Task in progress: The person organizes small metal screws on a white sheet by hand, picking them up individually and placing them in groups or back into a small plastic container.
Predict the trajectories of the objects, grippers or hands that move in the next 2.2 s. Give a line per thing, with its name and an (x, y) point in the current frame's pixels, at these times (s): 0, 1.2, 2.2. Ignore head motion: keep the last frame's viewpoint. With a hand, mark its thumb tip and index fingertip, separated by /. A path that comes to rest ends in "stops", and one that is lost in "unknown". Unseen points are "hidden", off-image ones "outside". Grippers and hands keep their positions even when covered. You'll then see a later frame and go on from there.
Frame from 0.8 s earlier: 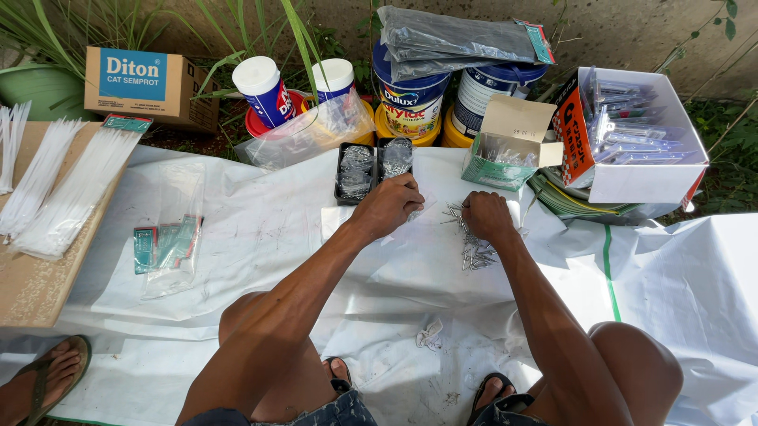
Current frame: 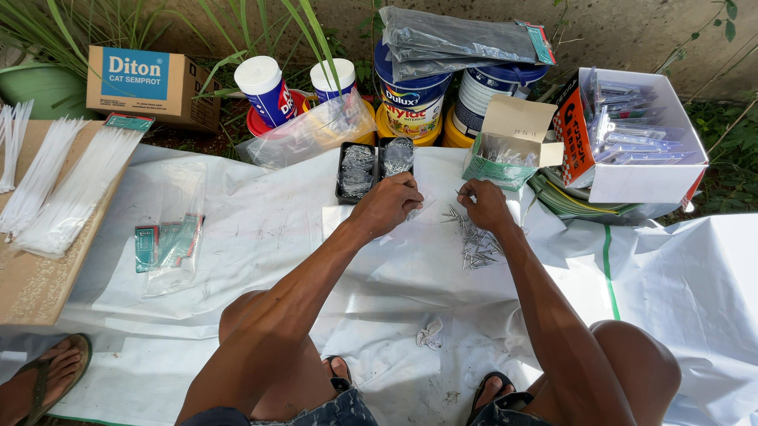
small metal screw: (459, 194) hidden (433, 184)
right hand: (461, 196)/(461, 194) (456, 211)/(451, 202) (431, 182)/(431, 170)

